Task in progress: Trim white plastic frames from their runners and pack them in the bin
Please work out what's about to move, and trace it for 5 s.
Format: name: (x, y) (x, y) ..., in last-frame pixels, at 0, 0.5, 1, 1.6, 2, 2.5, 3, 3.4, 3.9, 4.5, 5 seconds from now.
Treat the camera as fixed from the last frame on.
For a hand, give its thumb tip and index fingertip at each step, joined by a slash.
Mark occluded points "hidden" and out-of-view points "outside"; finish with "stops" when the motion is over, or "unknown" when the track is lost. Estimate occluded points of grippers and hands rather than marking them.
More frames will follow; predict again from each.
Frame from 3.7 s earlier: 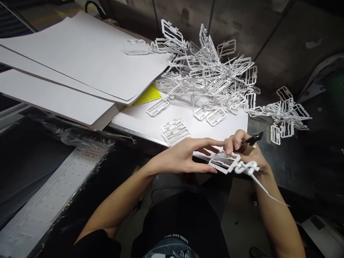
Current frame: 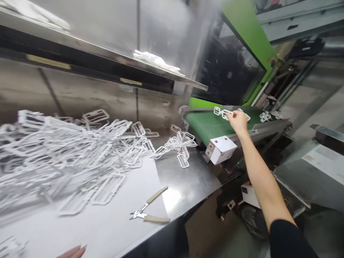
beige-handled cutters: (146, 211) (146, 211) (146, 211) (146, 211) (146, 211) (146, 211) (133, 234) (122, 246) (124, 246) (130, 235) (141, 215)
white plastic frame: (220, 112) outside outside outside outside outside outside outside outside outside outside
white plastic frame: (242, 115) (183, 208) (172, 216) (169, 207) (170, 200) (127, 200) (116, 193) (131, 190) (135, 191) (134, 193) (128, 205)
white plastic runner: (229, 113) (144, 225) (139, 229) (136, 233) (142, 220) (97, 233) (84, 230) (100, 227) (104, 227) (111, 223) (112, 215)
right hand: (226, 112)/(227, 122) (172, 214)/(163, 218) (179, 210)/(167, 215) (177, 194)/(171, 199) (176, 200)/(178, 193) (152, 222)/(153, 180) (130, 246)/(118, 243) outside outside (123, 253)/(118, 257) (125, 233)/(133, 226)

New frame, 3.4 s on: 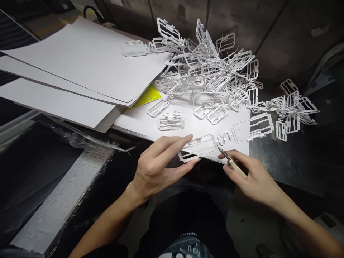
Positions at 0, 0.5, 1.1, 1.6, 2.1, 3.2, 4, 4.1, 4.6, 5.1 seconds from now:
beige-handled cutters: (230, 161) (231, 162) (232, 158) (241, 152) (226, 123) (261, 147) (237, 157) (237, 157) (236, 154) (230, 153)
white plastic frame: (198, 148) (201, 149) (204, 151) (189, 138) (169, 122) (170, 121) (170, 121) (170, 121) (170, 121) hidden
white plastic frame: (253, 128) (256, 131) (249, 132) (235, 137) hidden (216, 147) (207, 143) (207, 144) (207, 144) (176, 128)
white plastic runner: (224, 138) (226, 140) (227, 141) (223, 135) hidden (244, 140) (233, 135) (233, 135) (232, 136) (235, 130)
left hand: (192, 157)/(195, 138) (193, 158)/(198, 139) (199, 159)/(201, 141) (187, 145)/(185, 130) (172, 132)/(166, 115) (215, 170)/(219, 135) (205, 151)/(210, 134) (204, 151)/(211, 134) (205, 151)/(212, 134) (182, 135)/(181, 123)
right hand: (225, 165)/(220, 161) (225, 166)/(221, 162) (229, 165)/(222, 163) (230, 154)/(232, 153) (224, 130)/(228, 124) (242, 145)/(249, 147) (229, 158)/(228, 159) (229, 159)/(227, 159) (229, 155)/(230, 163) (226, 155)/(230, 144)

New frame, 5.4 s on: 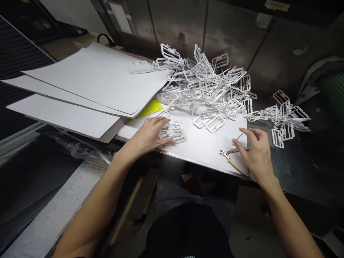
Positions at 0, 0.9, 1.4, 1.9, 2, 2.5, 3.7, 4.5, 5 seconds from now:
white plastic frame: (173, 130) (184, 134) (190, 133) (197, 132) (195, 131) (193, 130) outside outside outside
white plastic runner: (240, 136) (259, 137) hidden hidden hidden hidden hidden hidden hidden
stack of white plastic frames: (174, 133) (184, 137) (192, 137) (199, 138) (197, 137) (195, 136) outside outside outside
left hand: (177, 141)/(171, 122) (177, 148)/(173, 137) unknown
right hand: (236, 139)/(239, 131) (254, 143)/(250, 141) unknown

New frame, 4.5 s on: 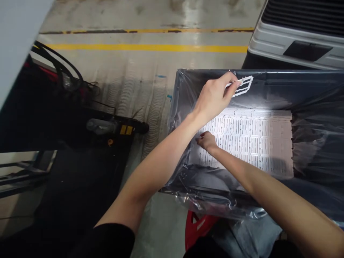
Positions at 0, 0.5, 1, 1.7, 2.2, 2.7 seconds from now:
white plastic frame: (240, 87) (239, 87) (238, 87) (217, 132) (208, 151) (208, 157)
stack of white plastic frames: (201, 140) (197, 140) (199, 140) (198, 148) hidden hidden
right hand: (195, 140)/(198, 137) (194, 142)/(192, 137) (195, 140)/(195, 136) (218, 144)/(223, 140) (200, 152)/(205, 153) (203, 161)/(199, 158)

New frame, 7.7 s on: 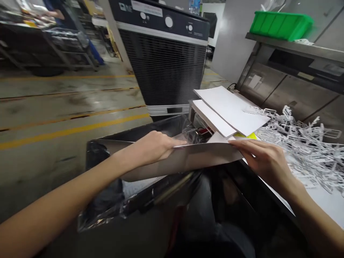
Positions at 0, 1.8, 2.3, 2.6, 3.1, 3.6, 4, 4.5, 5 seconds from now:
white cardboard sheet: (175, 156) (136, 168) (149, 161) (150, 162) (155, 164) (158, 162) (161, 162) (161, 156) (165, 154)

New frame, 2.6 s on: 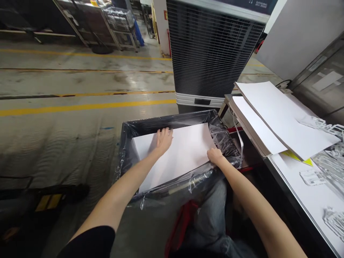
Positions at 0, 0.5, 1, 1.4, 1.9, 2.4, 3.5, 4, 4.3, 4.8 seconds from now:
white cardboard sheet: (173, 154) (177, 158) (180, 155) (183, 156) (184, 151) (189, 151) (186, 153) (186, 153) (184, 154) (179, 155)
left hand: (175, 140)/(174, 133) (181, 159)/(179, 146) (183, 170)/(184, 154) (167, 156)/(166, 150) (165, 137)/(164, 137) (182, 122)/(183, 124) (169, 163)/(165, 148) (162, 152)/(156, 144) (164, 151)/(160, 143) (207, 140)/(207, 134)

